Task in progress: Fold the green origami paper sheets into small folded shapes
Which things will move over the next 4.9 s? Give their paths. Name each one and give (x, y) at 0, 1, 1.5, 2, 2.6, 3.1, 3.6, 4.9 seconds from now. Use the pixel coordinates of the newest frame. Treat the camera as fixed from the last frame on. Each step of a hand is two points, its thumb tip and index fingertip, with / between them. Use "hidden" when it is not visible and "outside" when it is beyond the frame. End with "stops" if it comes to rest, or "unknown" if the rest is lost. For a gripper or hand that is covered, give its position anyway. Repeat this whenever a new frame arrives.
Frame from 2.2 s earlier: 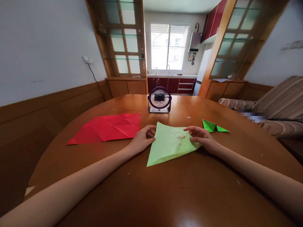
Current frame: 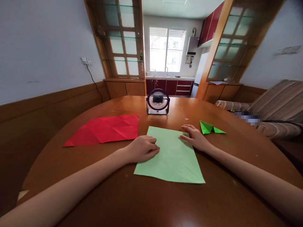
light green origami paper sheet: (169, 153) (165, 157) (164, 158) stops
left hand: (159, 150)/(159, 151) (155, 141)/(154, 136) (155, 141)/(160, 133) (157, 145)/(161, 135) unknown
right hand: (180, 136)/(180, 129) (183, 143)/(178, 144) (182, 155)/(175, 151) (181, 161)/(171, 154) (181, 162)/(170, 155) (179, 166)/(168, 158) stops

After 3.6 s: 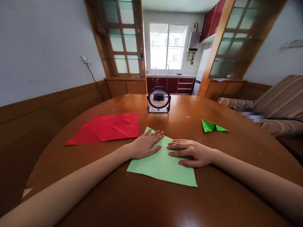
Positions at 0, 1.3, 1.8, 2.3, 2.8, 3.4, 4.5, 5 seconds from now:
light green origami paper sheet: (164, 158) (165, 158) (165, 158) (165, 157) (176, 161) (167, 153) (164, 136) (163, 132)
left hand: (162, 148)/(166, 136) (164, 141)/(165, 130) (163, 141)/(165, 132) (158, 139)/(158, 129) (158, 138)/(157, 140) (149, 132)/(152, 132) (164, 152)/(160, 135) (162, 148)/(163, 142)
right hand: (182, 166)/(168, 156) (182, 166)/(169, 156) (182, 166)/(169, 156) (182, 158)/(171, 145) (184, 131)/(181, 127) (179, 144)/(174, 141) (176, 157)/(169, 143) (180, 145)/(175, 146)

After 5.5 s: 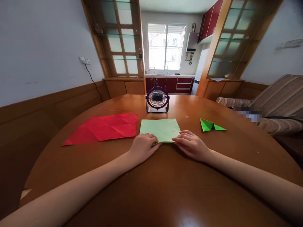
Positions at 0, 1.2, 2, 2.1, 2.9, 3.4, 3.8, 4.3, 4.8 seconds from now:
light green origami paper sheet: (160, 131) (163, 128) (162, 128) (162, 129) (164, 129) (164, 128) (162, 127) (171, 126) (176, 127)
left hand: (161, 143)/(159, 144) (153, 131)/(150, 131) (146, 125)/(142, 129) (145, 125)/(142, 129) (150, 127)/(146, 126) (158, 132)/(152, 123) (155, 131)/(147, 122) (160, 136)/(163, 132) (163, 144)/(168, 137)
right hand: (178, 144)/(171, 141) (183, 139)/(176, 138) (182, 139)/(177, 138) (182, 139)/(177, 138) (178, 143)/(175, 144) (171, 143)/(168, 144) (168, 144)/(164, 144) (170, 141)/(164, 141) (170, 143)/(166, 143)

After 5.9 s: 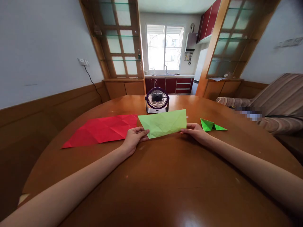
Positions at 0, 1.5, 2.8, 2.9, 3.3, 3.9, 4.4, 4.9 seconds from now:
light green origami paper sheet: (164, 124) (163, 133) (168, 132) (167, 132) (168, 132) (168, 132) (166, 131) (169, 131)
left hand: (151, 130)/(149, 130) (152, 135)/(150, 127) (158, 147)/(164, 145) (157, 147)/(162, 145) (151, 139)/(152, 142) (153, 139)/(154, 137) (158, 144)/(161, 142) (164, 144)/(164, 144)
right hand: (181, 131)/(179, 131) (169, 146)/(165, 134) (173, 148)/(166, 147) (174, 148)/(166, 147) (174, 148)/(167, 148) (172, 148)/(167, 147) (168, 149)/(165, 146) (170, 144)/(169, 144)

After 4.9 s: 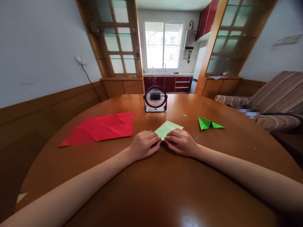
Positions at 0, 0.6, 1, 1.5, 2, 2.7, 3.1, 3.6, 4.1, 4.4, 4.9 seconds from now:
light green origami paper sheet: (166, 129) (165, 131) (167, 130) (169, 130) (168, 131) (164, 130) (165, 135) (162, 132) (163, 132) (164, 134) (161, 135)
left hand: (160, 142)/(161, 142) (153, 141)/(154, 142) (146, 138)/(147, 138) (158, 144)/(162, 137) (159, 143)/(162, 142) (148, 136)/(153, 137) (151, 140)/(155, 139) (151, 142)/(155, 142) (152, 142)/(156, 143) (153, 147)/(156, 146) (151, 139)/(148, 127)
right hand: (167, 142)/(165, 142) (171, 138)/(171, 139) (175, 134)/(176, 135) (171, 141)/(170, 142) (168, 144)/(167, 145) (179, 132)/(179, 135) (175, 137)/(174, 139) (179, 134)/(179, 135) (180, 134)/(187, 137) (181, 132)/(188, 136) (177, 132)/(175, 128)

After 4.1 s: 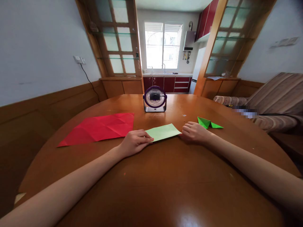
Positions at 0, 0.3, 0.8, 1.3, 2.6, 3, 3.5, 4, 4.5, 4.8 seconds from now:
light green origami paper sheet: (162, 132) (163, 134) (160, 136) (161, 136) (162, 133) (160, 134) (161, 137) (165, 137) (166, 136) (168, 135)
left hand: (151, 142)/(155, 143) (153, 147)/(156, 146) (150, 139)/(147, 128) (145, 133)/(150, 130) (152, 139)/(153, 138) (149, 138)/(151, 137) (146, 132)/(148, 125) (145, 126)/(139, 118) (153, 140)/(155, 140) (155, 144)/(160, 138)
right hand: (179, 134)/(186, 137) (180, 132)/(188, 136) (177, 132)/(174, 128) (176, 133)/(174, 123) (178, 133)/(171, 131) (173, 138)/(167, 131) (177, 130)/(174, 130) (181, 120)/(181, 121) (179, 125)/(183, 116) (177, 130)/(174, 129)

